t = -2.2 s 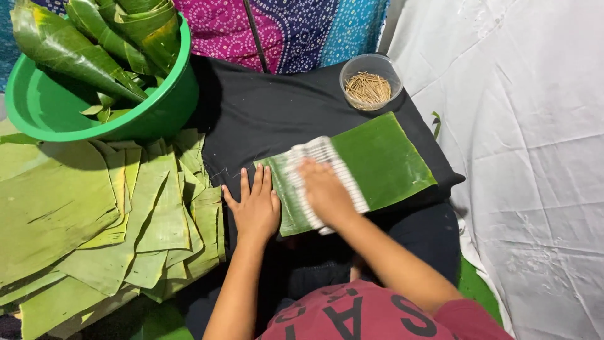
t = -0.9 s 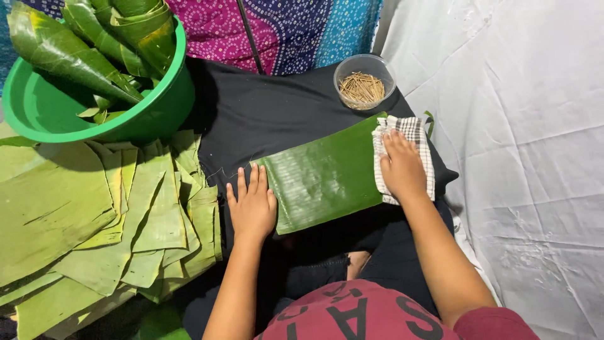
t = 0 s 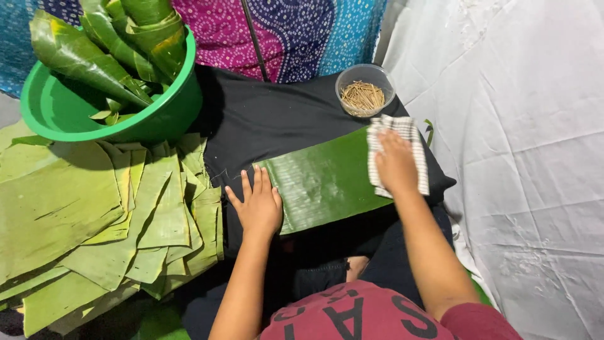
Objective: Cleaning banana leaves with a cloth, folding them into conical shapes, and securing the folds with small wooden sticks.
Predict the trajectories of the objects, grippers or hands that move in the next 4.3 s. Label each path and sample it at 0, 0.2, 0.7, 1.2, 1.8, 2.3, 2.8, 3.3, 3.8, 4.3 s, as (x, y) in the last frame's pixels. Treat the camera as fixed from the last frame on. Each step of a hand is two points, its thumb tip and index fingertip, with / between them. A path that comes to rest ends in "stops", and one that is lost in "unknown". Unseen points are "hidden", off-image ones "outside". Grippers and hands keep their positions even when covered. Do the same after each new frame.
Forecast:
white checked cloth: (399, 155) (414, 157) stops
glossy green banana leaf: (335, 179) (336, 179) (327, 185) (317, 198) (306, 173) (309, 173) (306, 176) (299, 202) (300, 202) (299, 231)
left hand: (274, 190)/(264, 170) (274, 192)/(262, 173) (282, 257)/(287, 211) (258, 231)/(272, 211) (253, 226)/(245, 201) (268, 243)/(269, 206) (279, 243)/(271, 199) (280, 238)/(257, 202) (249, 232)/(258, 208) (275, 260)/(282, 223)
right hand: (379, 155)/(376, 136) (399, 156)/(388, 139) (359, 227)/(335, 199) (371, 194)/(343, 192) (255, 221)/(262, 213) (282, 238)/(276, 228) (287, 227)/(281, 217) (297, 209)/(283, 208) (314, 200)/(305, 198) (309, 227)/(302, 223)

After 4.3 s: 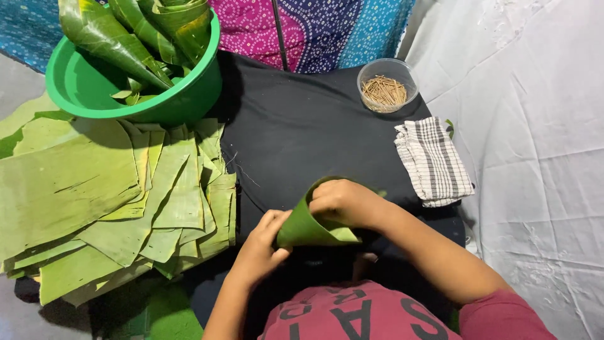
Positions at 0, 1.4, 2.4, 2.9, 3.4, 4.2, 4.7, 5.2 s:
glossy green banana leaf: (311, 222) (327, 194) (333, 219) (295, 185) (313, 188) (329, 200) (333, 207) (306, 195)
left hand: (285, 249)/(294, 213) (317, 261)/(312, 215) (321, 258)/(312, 214) (287, 226)/(289, 196) (301, 220)/(304, 195) (327, 244)/(297, 204) (332, 255)/(305, 212) (309, 232)/(297, 210)
right hand: (322, 219)/(315, 214) (335, 253)/(300, 218) (344, 186)/(342, 182) (344, 219)/(337, 192) (329, 198)/(328, 191) (342, 176)/(342, 169) (337, 160)/(338, 165) (354, 156)/(342, 134)

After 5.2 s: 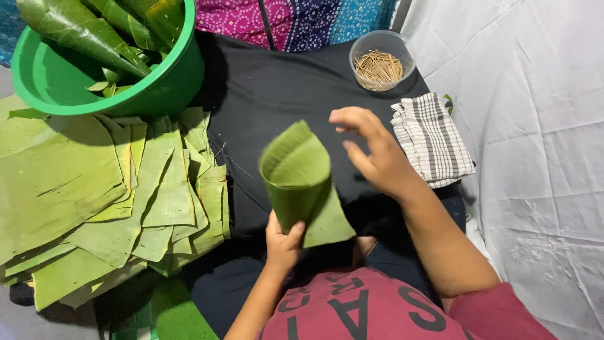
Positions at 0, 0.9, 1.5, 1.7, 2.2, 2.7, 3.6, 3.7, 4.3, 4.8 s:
glossy green banana leaf: (299, 184) (308, 168) (296, 173) (306, 174) (331, 138) (334, 120) (316, 135) (312, 144) (315, 167) (321, 174)
small wooden stick: hidden hidden hidden hidden hidden hidden (342, 149) (339, 157) (343, 176) (339, 184)
left hand: (304, 222)/(291, 200) (306, 219)/(298, 193) (325, 215)/(317, 164) (327, 198)/(269, 140) (333, 158)/(339, 147) (340, 134)/(343, 125) (331, 152)/(329, 141) (326, 159)/(327, 147) (326, 181)/(332, 172) (330, 189)/(319, 171)
right hand: (344, 141)/(330, 119) (309, 183)/(307, 178) (315, 220)/(328, 194) (332, 191)/(340, 144) (367, 118)/(365, 118) (371, 73)/(374, 80) (354, 154)/(351, 155) (353, 163)/(350, 162) (355, 178)/(351, 177) (343, 183)/(342, 183)

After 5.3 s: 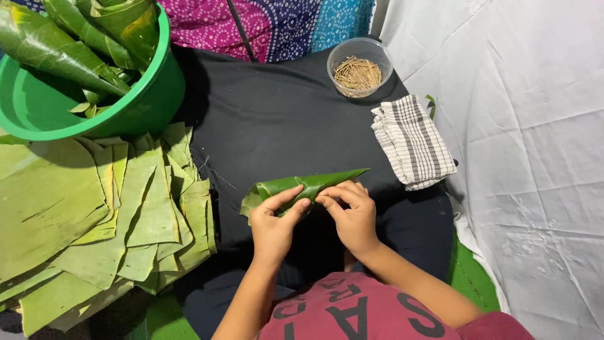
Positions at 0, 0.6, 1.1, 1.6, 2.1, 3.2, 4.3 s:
left hand: (312, 204)/(301, 187) (302, 198)/(295, 184) (306, 202)/(298, 188) (297, 196)/(287, 183) (306, 203)/(297, 191) (307, 205)/(303, 194) (307, 207)/(298, 186)
right hand: (317, 197)/(319, 196) (320, 196)/(321, 196) (317, 196)/(319, 201) (325, 195)/(327, 200) (323, 201)/(319, 213) (318, 205)/(320, 207) (315, 205)/(315, 207)

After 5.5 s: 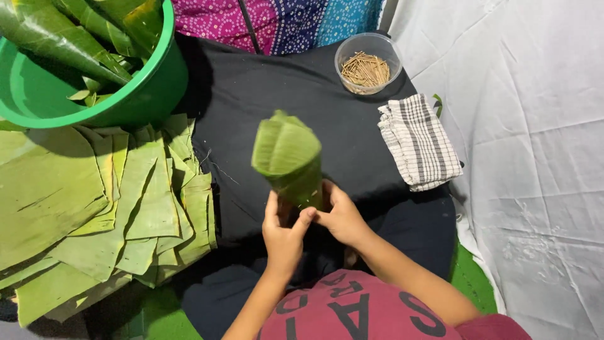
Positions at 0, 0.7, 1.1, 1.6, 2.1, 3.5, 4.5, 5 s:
glossy green banana leaf: (293, 165) (323, 219) (299, 156) (274, 156) (144, 30) (134, 34) stops
pale green banana leaf: (159, 206) (159, 206) (159, 206) (159, 206) (159, 206) (159, 206) (159, 206) (146, 182)
left hand: (321, 209)/(276, 184) (314, 212)/(302, 194) (316, 208)/(285, 173) (282, 202)/(267, 183) (167, 93)/(133, 68) (109, 70)/(80, 26) (129, 191)/(139, 175) (106, 197)/(91, 172)
right hand: (301, 213)/(308, 187) (323, 207)/(327, 188) (311, 205)/(323, 182) (298, 202)/(304, 169) (188, 98)/(200, 6) (187, 108)/(172, 79) (172, 183)/(182, 175) (164, 167)/(167, 150)

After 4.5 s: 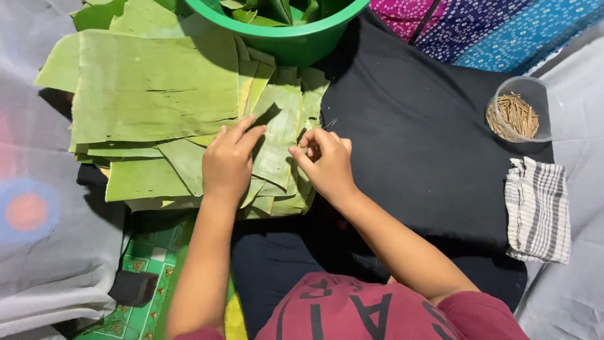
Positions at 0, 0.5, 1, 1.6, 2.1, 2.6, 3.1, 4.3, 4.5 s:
white checked cloth: (538, 210) (538, 210) (538, 210) (538, 210) (527, 214) (583, 223) (400, 195) (399, 186) (447, 188)
pale green banana leaf: (276, 142) (264, 135) (283, 123) (383, 175) (438, 199) (434, 198) (453, 190) (448, 198) (426, 195)
left hand: (249, 136)/(266, 127) (225, 131)/(229, 104) (227, 133)/(236, 108) (363, 217)/(372, 183) (418, 244)/(416, 205) (386, 209)/(380, 168) (368, 196)/(372, 168) (364, 191)/(368, 175) (370, 192)/(375, 170)
right hand: (290, 150)/(302, 147) (285, 128)/(297, 114) (327, 112)/(328, 98) (448, 170)/(458, 161) (525, 214)/(556, 214) (598, 231)/outside (415, 201)/(438, 180) (379, 186)/(381, 162) (436, 183)/(436, 165)

